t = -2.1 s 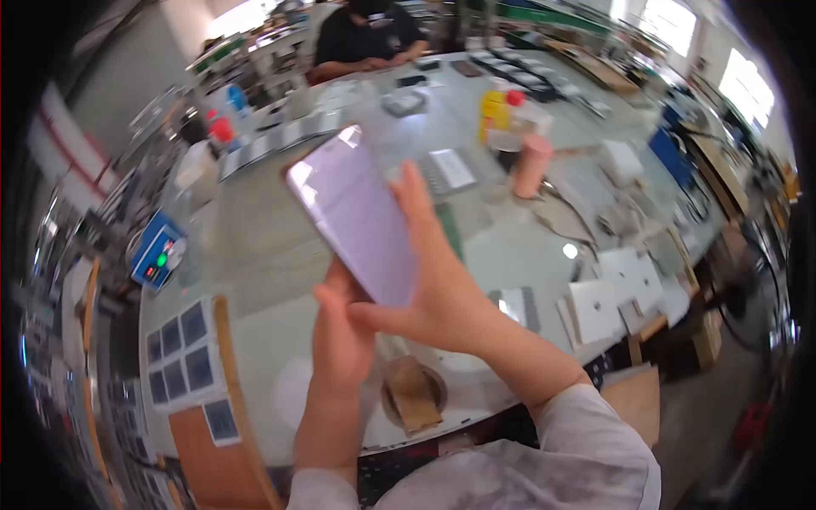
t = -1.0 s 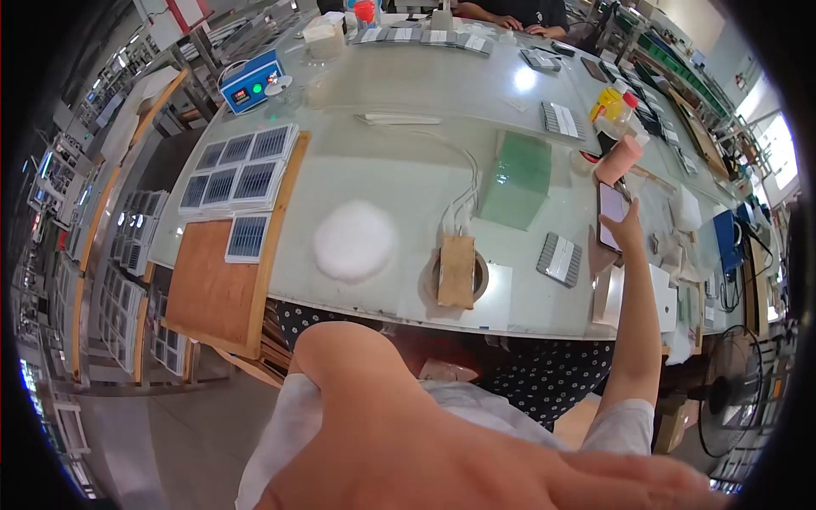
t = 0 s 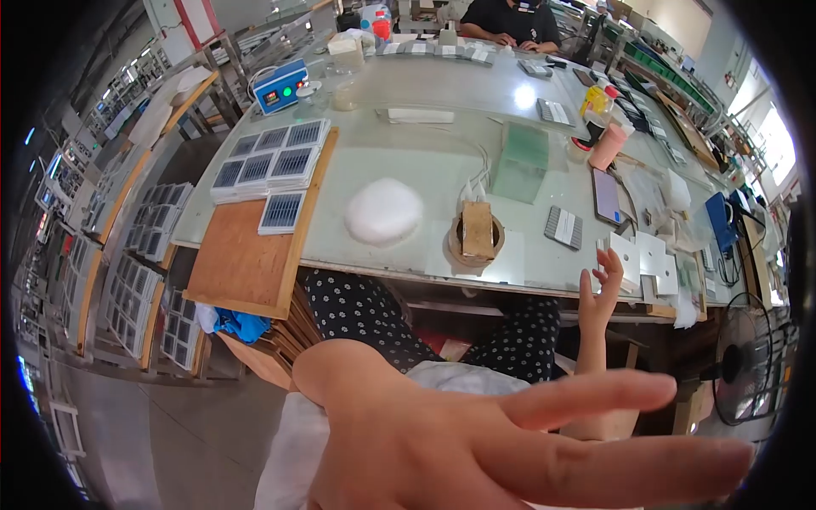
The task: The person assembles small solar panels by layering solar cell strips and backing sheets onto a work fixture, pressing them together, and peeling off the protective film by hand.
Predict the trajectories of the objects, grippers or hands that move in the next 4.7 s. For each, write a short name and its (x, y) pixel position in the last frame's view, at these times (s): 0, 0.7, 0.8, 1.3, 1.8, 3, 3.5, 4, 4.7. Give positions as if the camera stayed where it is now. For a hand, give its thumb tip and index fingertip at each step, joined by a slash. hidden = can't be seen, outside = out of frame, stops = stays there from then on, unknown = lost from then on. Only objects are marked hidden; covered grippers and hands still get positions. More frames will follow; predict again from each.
left hand: outside/(421, 498) (363, 325)/(355, 331) (354, 334)/(347, 335) (402, 261)/(397, 249) (416, 222)/(417, 199) (414, 223)/(411, 197) (372, 224)/(376, 213) (402, 224)/(399, 206) (405, 206)/(401, 202)
right hand: (587, 260)/(611, 232) (580, 269)/(586, 255) (582, 272)/(587, 258) (595, 261)/(598, 251) (587, 236)/(588, 228) (569, 241)/(569, 194) (528, 181)/(526, 147) (540, 161)/(541, 158) (534, 173)/(530, 161)

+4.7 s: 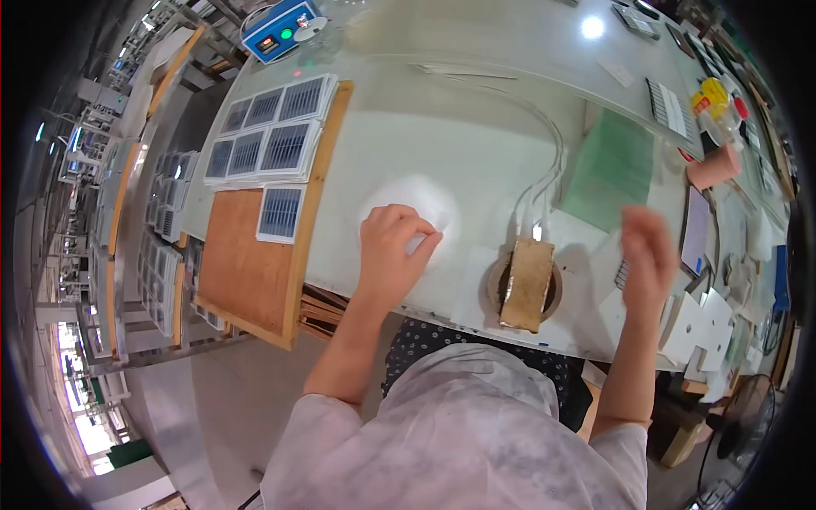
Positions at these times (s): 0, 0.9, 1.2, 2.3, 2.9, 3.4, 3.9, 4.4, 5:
clear glass pane: hidden hidden (511, 324) (324, 292) (511, 344) (521, 299) (524, 295) (526, 289) (529, 298)
translucent film sheet: (414, 223) (500, 322) (512, 322) (322, 290) (511, 342) (519, 298) (522, 294) (525, 288) (528, 297)
translucent film sheet: hidden hidden hidden (438, 203) (411, 213) stops
left hand: (432, 235)/(427, 232) (466, 348)/(461, 335) (465, 315)/(467, 312) (279, 286)/(270, 271) (472, 314)/(472, 302) (478, 311)/(482, 302) (485, 322)/(486, 308) (487, 326)/(490, 305) (485, 323)/(489, 297)
right hand: (628, 235)/(629, 213) (539, 337)/(582, 273) (508, 394)/(511, 384) (460, 206)/(463, 177) (517, 380)/(512, 375) (525, 282)/(521, 253) (524, 279)/(519, 248) (545, 260)/(550, 224) (560, 290)/(569, 263)

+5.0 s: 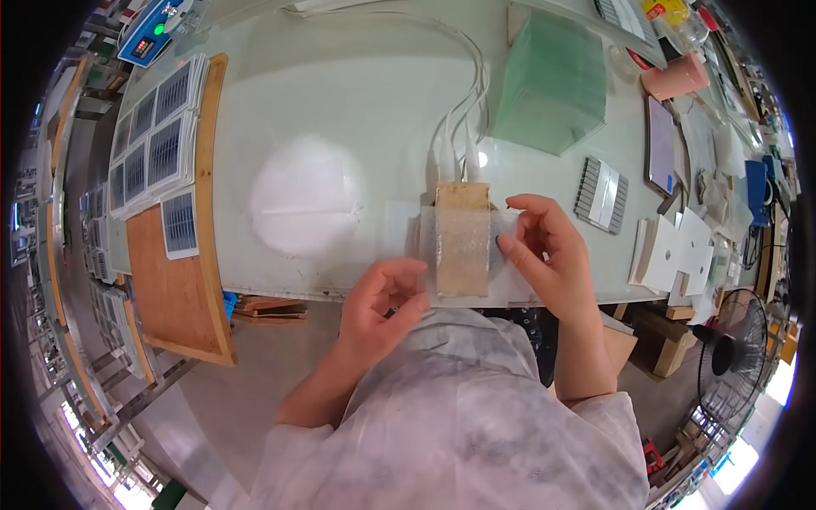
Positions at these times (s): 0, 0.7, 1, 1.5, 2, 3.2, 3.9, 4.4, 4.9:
striped solar cell sheet: (602, 195) (602, 195) (607, 196) (469, 260) (463, 260) (465, 259) (465, 259) (494, 289) (500, 333)
left hand: (420, 297)/(418, 265) (413, 297)/(414, 260) (410, 293)/(415, 250) (404, 285)/(418, 248) (414, 291)/(422, 249) (427, 299)/(413, 248) (417, 297)/(416, 275) (433, 327)/(434, 299) (436, 366)/(438, 333)
right hand: (506, 240)/(512, 204) (599, 231)/(637, 158) (601, 235)/(629, 162) (475, 312)/(473, 258) (471, 310)/(463, 254) (493, 303)/(532, 206) (519, 228)/(511, 211) (557, 259)/(554, 238) (565, 309)/(566, 287)

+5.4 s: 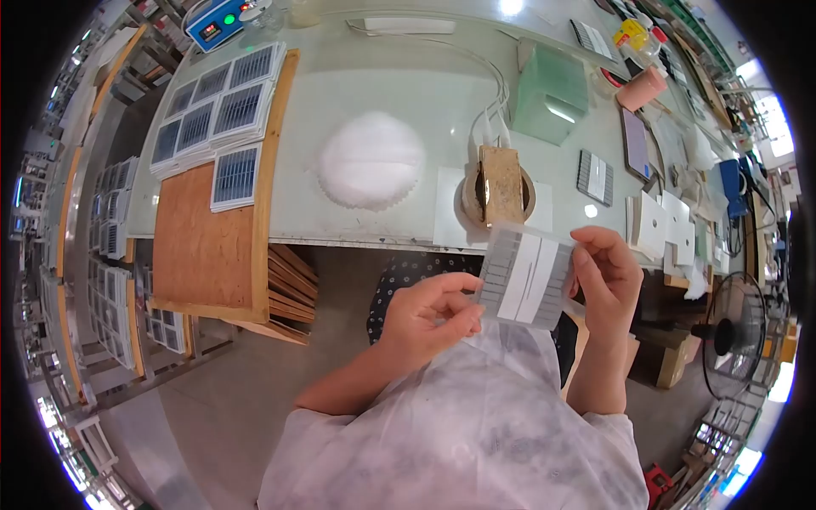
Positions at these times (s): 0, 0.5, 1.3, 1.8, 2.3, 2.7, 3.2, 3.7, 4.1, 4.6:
striped solar cell sheet: (525, 277) (453, 274) (546, 237) (553, 217) (511, 203) (499, 199) stops
white backing sheet with hole: (675, 217) (675, 217) (675, 217) (675, 217) (675, 217) (675, 217) (675, 217) (671, 219) (673, 216) (559, 222)
left hand: (472, 313)/(477, 281) (403, 309)/(400, 279) (505, 273)/(495, 248) (518, 252)/(509, 228) (484, 234)/(474, 213) (475, 225)/(458, 201) (466, 223)/(452, 196) (454, 206)/(440, 183) (456, 204)/(444, 181) (507, 236)/(504, 215)
right hand: (580, 249)/(575, 232) (516, 236)/(506, 216) (607, 194)/(588, 185) (591, 187)/(588, 170) (548, 173)/(545, 150) (545, 172)/(544, 147) (658, 237)/(669, 235) (685, 220)/(699, 218) (687, 219)/(695, 215) (595, 218)/(599, 208)

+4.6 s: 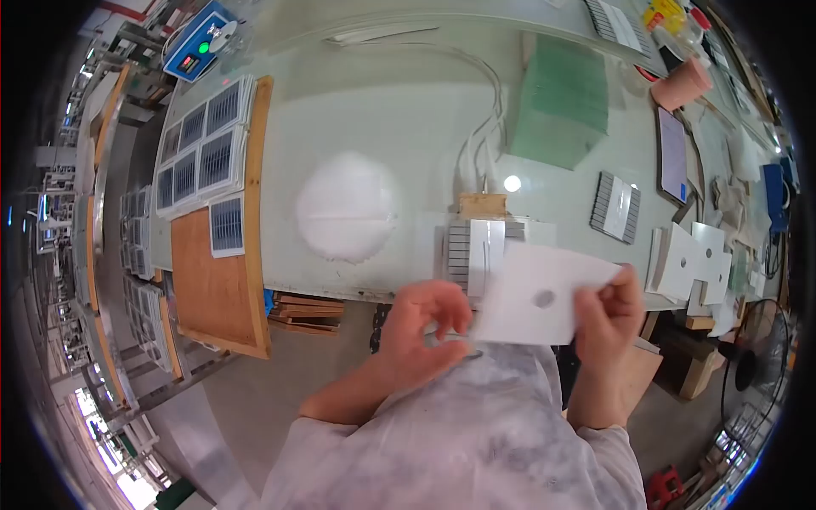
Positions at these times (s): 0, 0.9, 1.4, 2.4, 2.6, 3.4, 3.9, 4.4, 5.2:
striped solar cell sheet: (479, 252) hidden hidden (499, 293) (500, 295) (482, 278) (488, 282) (498, 295) (460, 312)
white backing sheet with hole: (543, 296) (489, 258) (489, 259) (499, 296) (500, 297) (481, 281) (488, 285) (497, 297) (461, 314)
left hand: (465, 324)/(464, 302) (452, 284)/(448, 265) (489, 302)/(499, 251) (433, 273)/(502, 261) (440, 278)/(495, 255) (426, 264)/(489, 246) (458, 311)/(485, 244) (460, 319)/(478, 274) (403, 323)/(404, 309)
right hand: (588, 297)/(598, 283) (515, 254)/(539, 207) (519, 253)/(535, 204) (553, 289)/(548, 251) (554, 291)/(556, 248) (550, 296)/(554, 243) (552, 299)/(562, 251) (543, 296)/(543, 307) (494, 327)/(498, 340)

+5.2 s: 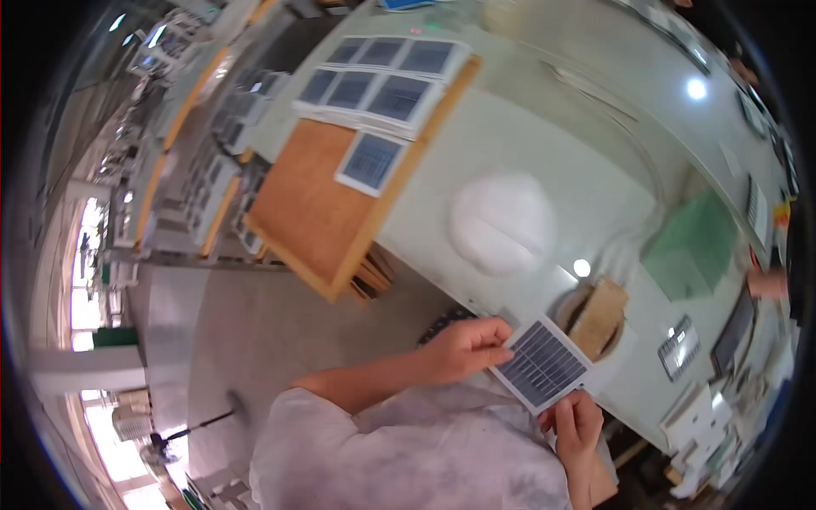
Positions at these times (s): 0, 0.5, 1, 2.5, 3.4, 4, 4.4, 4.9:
striped solar cell sheet: (541, 363) (362, 160) (372, 158) stops
white backing sheet with hole: (541, 366) (358, 162) (372, 161) stops
translucent film sheet: (506, 214) (506, 214) (507, 221) (552, 375) (588, 334) (580, 333) (569, 324) (576, 331)
clear glass pane: hidden hidden (721, 261) (561, 380) (597, 331) (595, 334) stops
left hand: (498, 348)/(505, 337) (341, 156)/(341, 151) (510, 275)/(520, 247) (532, 363)/(550, 362) (547, 329)/(557, 318) (551, 343)/(565, 319) (548, 337)/(564, 308) (543, 333)/(560, 308)
right hand: (563, 391)/(557, 402) (703, 326)/(725, 314) (720, 283)/(721, 273) (563, 398)/(579, 378) (612, 327)/(621, 311) (615, 339)/(646, 312) (671, 362)/(723, 330) (664, 375)/(713, 340)

